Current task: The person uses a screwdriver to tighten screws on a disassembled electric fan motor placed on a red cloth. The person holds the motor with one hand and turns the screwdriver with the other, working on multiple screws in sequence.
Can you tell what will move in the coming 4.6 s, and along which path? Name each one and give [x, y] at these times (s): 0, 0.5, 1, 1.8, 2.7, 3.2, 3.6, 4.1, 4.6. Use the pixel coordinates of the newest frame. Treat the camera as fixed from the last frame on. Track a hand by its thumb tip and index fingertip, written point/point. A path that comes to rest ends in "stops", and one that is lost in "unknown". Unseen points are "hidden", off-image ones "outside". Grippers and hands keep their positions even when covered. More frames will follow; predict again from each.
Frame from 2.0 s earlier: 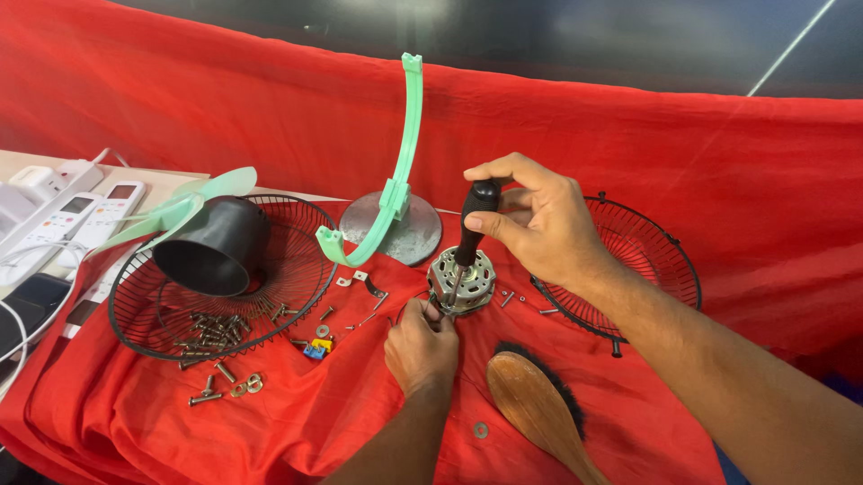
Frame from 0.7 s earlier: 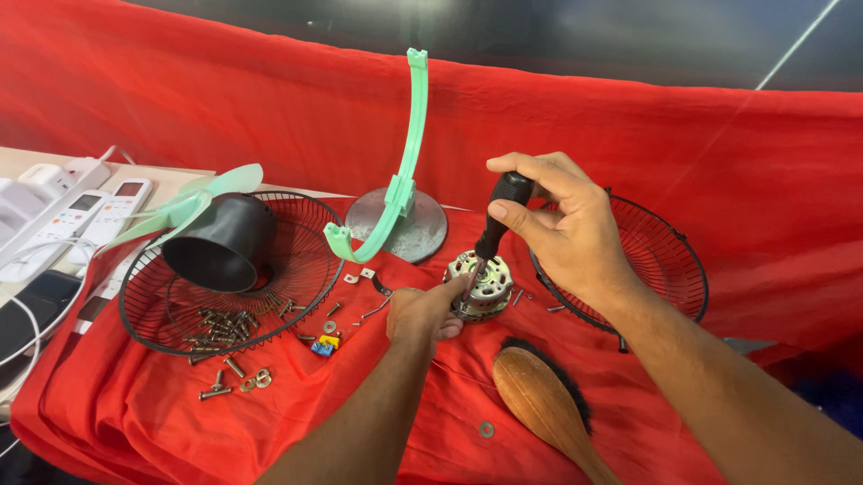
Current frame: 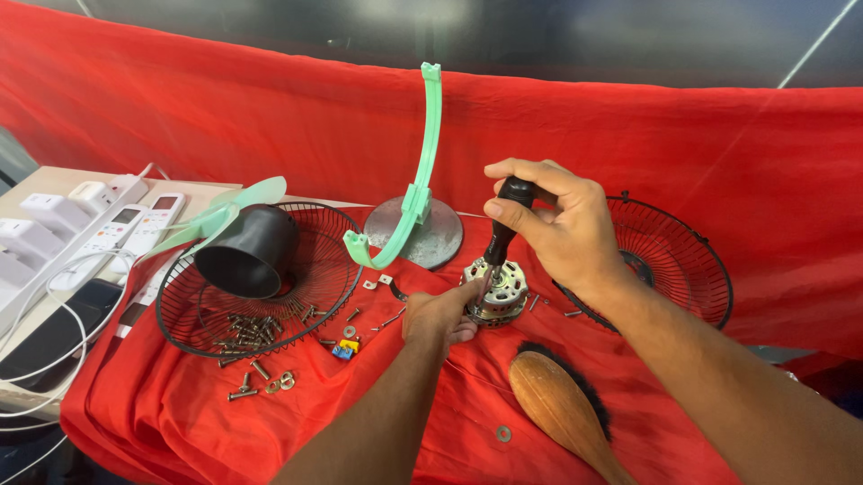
right hand: [495, 210]/[493, 175] [512, 201]/[508, 177] [529, 177]/[510, 175] [496, 213]/[486, 173] [506, 197]/[488, 153] [512, 202]/[492, 156] [510, 188]/[494, 155] [485, 207]/[484, 164] [490, 198]/[487, 159]

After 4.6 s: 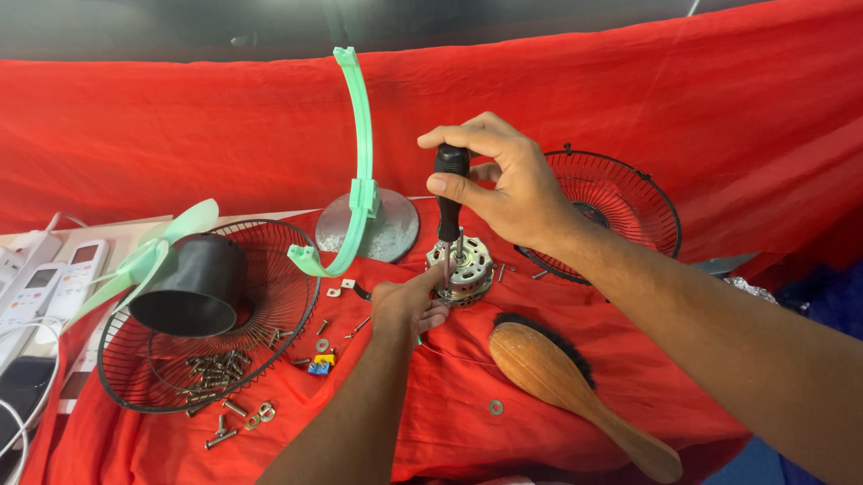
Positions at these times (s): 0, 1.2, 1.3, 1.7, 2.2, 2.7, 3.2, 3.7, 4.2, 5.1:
right hand: [437, 181]/[425, 142] [452, 183]/[426, 140] [456, 186]/[428, 137] [459, 175]/[427, 133] [451, 185]/[424, 142] [431, 200]/[411, 158] [421, 199]/[405, 157] [423, 193]/[406, 156] [435, 189]/[416, 150] [450, 183]/[421, 138]

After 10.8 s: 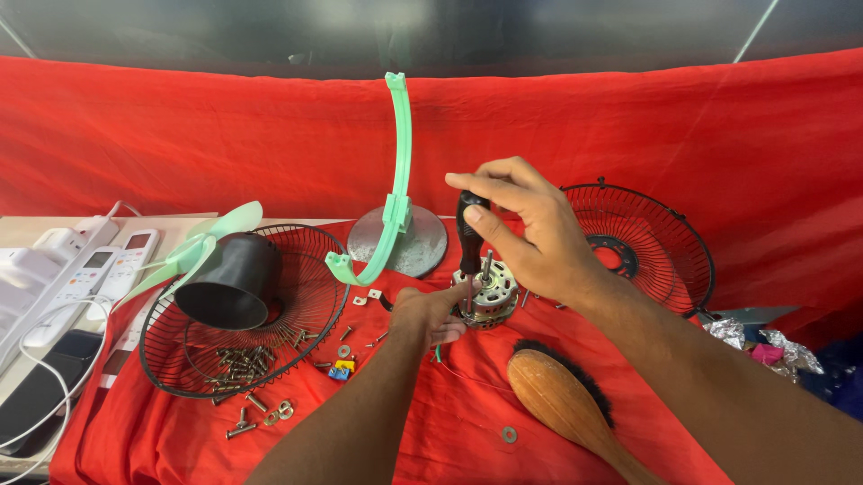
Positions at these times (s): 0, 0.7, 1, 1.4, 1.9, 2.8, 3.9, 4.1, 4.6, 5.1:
right hand: [472, 214]/[453, 179] [467, 226]/[455, 189] [479, 220]/[455, 181] [467, 224]/[454, 189] [463, 234]/[450, 192] [466, 229]/[453, 205] [464, 233]/[453, 196] [480, 220]/[457, 189] [473, 228]/[458, 196] [472, 226]/[463, 189]

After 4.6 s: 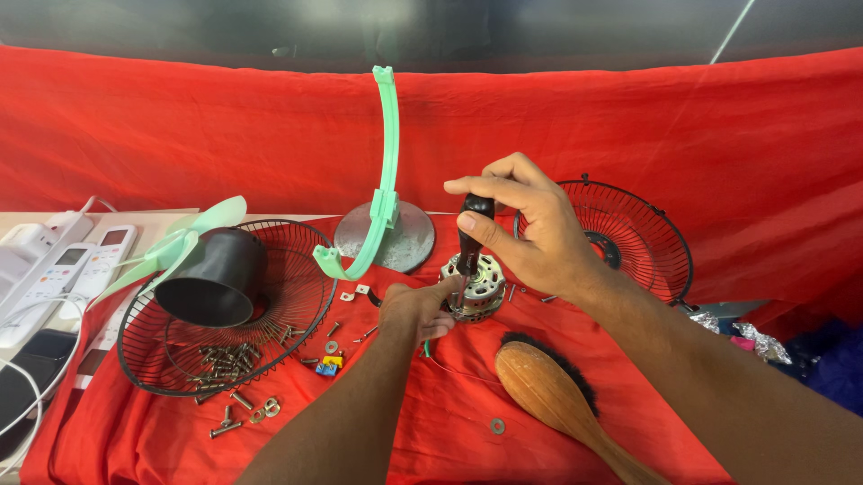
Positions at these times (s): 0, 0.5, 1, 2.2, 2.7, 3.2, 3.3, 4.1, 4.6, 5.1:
right hand: [467, 222]/[451, 189] [465, 220]/[456, 183] [469, 219]/[456, 185] [457, 227]/[445, 193] [456, 225]/[444, 190] [445, 233]/[436, 200] [447, 227]/[436, 191] [463, 222]/[440, 176] stops

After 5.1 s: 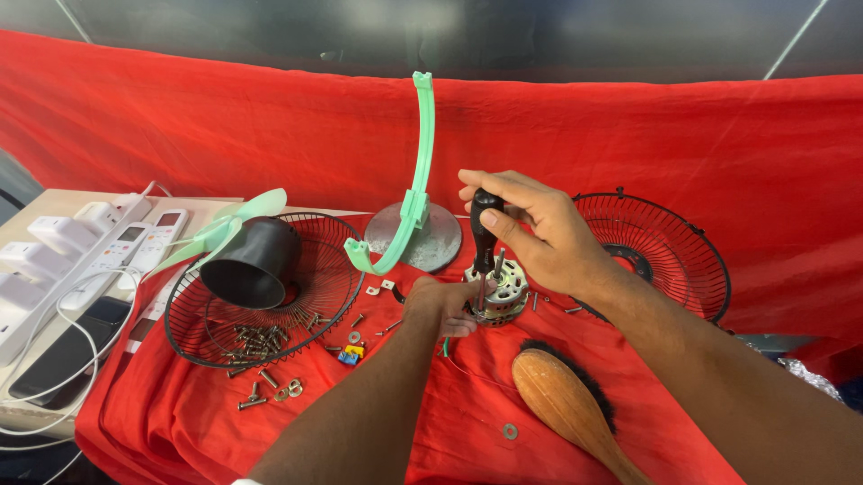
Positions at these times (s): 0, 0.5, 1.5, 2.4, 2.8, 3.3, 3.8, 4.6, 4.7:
right hand: [481, 218]/[461, 177] [481, 220]/[459, 179] [486, 223]/[473, 184] [478, 226]/[466, 187] [479, 221]/[459, 179] [481, 225]/[473, 188] [478, 226]/[475, 188] [479, 226]/[459, 177] [473, 232]/[458, 187]

